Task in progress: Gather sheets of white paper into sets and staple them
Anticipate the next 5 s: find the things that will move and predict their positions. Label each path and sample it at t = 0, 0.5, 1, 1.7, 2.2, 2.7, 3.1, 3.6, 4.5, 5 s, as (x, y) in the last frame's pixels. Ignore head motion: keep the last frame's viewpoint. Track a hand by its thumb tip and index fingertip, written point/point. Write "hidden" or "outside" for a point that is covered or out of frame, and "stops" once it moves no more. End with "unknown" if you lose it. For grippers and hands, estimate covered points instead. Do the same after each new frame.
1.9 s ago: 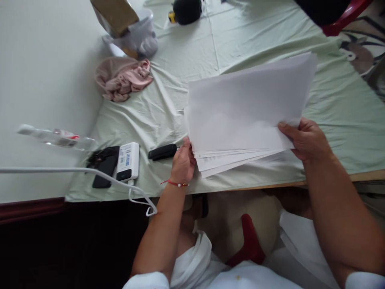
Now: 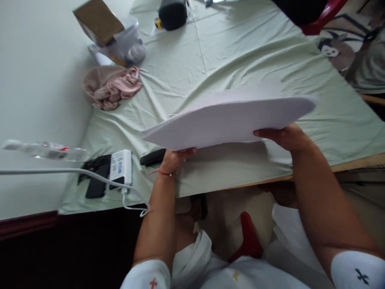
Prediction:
stack of white paper sheets: (229, 122) (230, 124) (231, 126) (220, 122) (227, 121) (232, 140) (232, 122) (212, 123) (226, 120) (213, 122)
left hand: (195, 150)/(187, 143) (194, 150)/(192, 149) (196, 149)/(190, 144) (197, 144)/(197, 143) (191, 143)/(194, 141) (194, 151)/(190, 147) (195, 148)/(190, 148) unknown
right hand: (254, 134)/(258, 122) (252, 138)/(255, 125) (251, 135)/(257, 127) (254, 123)/(256, 126) (254, 132)/(256, 127) (255, 134)/(254, 132) (250, 131)/(255, 123) (255, 122)/(257, 121) (250, 132)/(253, 127) (245, 135)/(249, 133)

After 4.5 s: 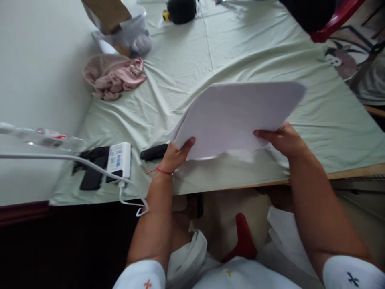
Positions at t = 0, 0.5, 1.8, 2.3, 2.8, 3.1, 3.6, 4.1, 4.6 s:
stack of white paper sheets: (232, 120) (218, 120) (217, 119) (216, 118) (217, 118) (215, 118) (234, 115) (242, 136) (252, 131)
black stapler: (155, 152) (155, 152) (159, 152) (162, 152) (163, 153) (166, 154) (164, 153) (161, 151) (161, 151)
left hand: (196, 140)/(195, 138) (190, 139)/(189, 137) (149, 144)/(155, 142) (157, 142)/(164, 142) (159, 145)/(166, 141) (161, 145)/(167, 140) unknown
right hand: (254, 133)/(257, 129) (250, 135)/(253, 134) (235, 137)/(239, 134) (235, 135)/(236, 135) (236, 134)/(237, 134) (235, 134)/(236, 135) (258, 134)/(262, 131) (274, 140)/(274, 142) (283, 133)/(282, 129)

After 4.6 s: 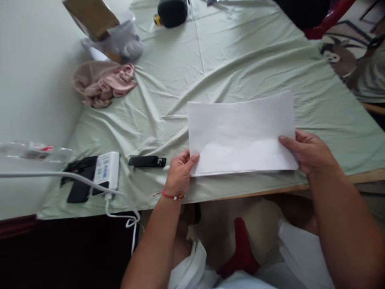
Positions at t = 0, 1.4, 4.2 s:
stack of white paper sheets: (242, 136) (239, 122) (229, 123)
left hand: (203, 153)/(200, 151) (193, 146)/(188, 155) (193, 148)/(187, 143)
right hand: (275, 138)/(275, 133) (270, 128)/(272, 124) unknown

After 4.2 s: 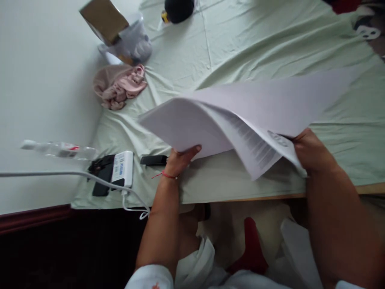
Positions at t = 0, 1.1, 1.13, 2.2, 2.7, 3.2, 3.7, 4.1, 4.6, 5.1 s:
stack of white paper sheets: (238, 120) (237, 117) (237, 119) (238, 118) (250, 108) (242, 114) (234, 125) stops
black stapler: (155, 161) (155, 161) (155, 161) (155, 161) (155, 161) (155, 161) (171, 157) (174, 158) (177, 157) (177, 156)
left hand: (200, 147)/(195, 142) (201, 144)/(202, 139) (200, 144)/(202, 140) (199, 148)/(194, 159) (188, 148)/(183, 144) (146, 149)/(147, 149) (168, 146)/(173, 153) (174, 145)/(178, 150) (174, 147)/(176, 141) (175, 148)/(177, 142)

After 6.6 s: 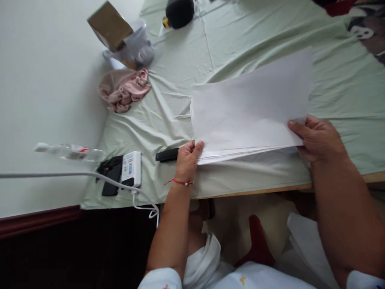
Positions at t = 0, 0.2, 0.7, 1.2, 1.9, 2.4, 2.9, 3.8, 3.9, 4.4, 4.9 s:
stack of white paper sheets: (250, 112) (257, 106) (256, 106) (249, 120) (257, 119) (248, 128) (253, 121) (259, 127) (259, 118) (258, 125) (260, 120)
left hand: (206, 141)/(203, 148) (210, 142)/(206, 149) (209, 140)/(204, 154) (203, 136)/(207, 140) (210, 144)/(200, 146) (211, 147)/(202, 143) (211, 141)/(206, 139) (213, 145)/(206, 138) (212, 144)/(206, 136) (211, 141)/(207, 137) (215, 141)/(210, 136)
right hand: (283, 122)/(287, 119) (286, 120)/(291, 115) (287, 119)/(292, 114) (285, 125)/(285, 122) (287, 132)/(297, 122) (282, 141)/(293, 132) (278, 134)/(285, 130) (279, 135)/(287, 125) (279, 134)/(288, 123) (282, 130)/(290, 122) (280, 131)/(287, 123)

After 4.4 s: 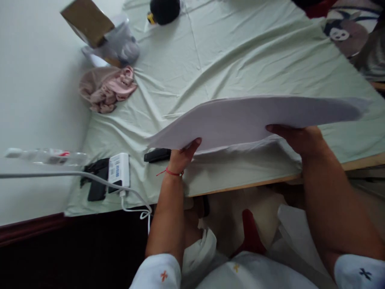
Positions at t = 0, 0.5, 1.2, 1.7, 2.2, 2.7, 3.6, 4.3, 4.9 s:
stack of white paper sheets: (244, 122) (245, 117) (244, 102) (241, 122) (222, 111) (224, 100) (218, 113) (218, 117) (209, 123)
left hand: (199, 139)/(196, 135) (204, 139)/(199, 135) (196, 144)/(195, 139) (201, 146)/(196, 140) (192, 144)/(191, 137) (187, 142)/(194, 151) (187, 152)/(183, 157) (140, 158)/(141, 154) (163, 152)/(165, 146)
right hand: (265, 126)/(273, 118) (264, 127)/(270, 120) (267, 122)/(277, 116) (259, 129)/(268, 118) (255, 121)/(260, 120) (258, 116)/(262, 116) (246, 124)/(253, 128) (241, 126)/(247, 129) (228, 129)/(238, 133)

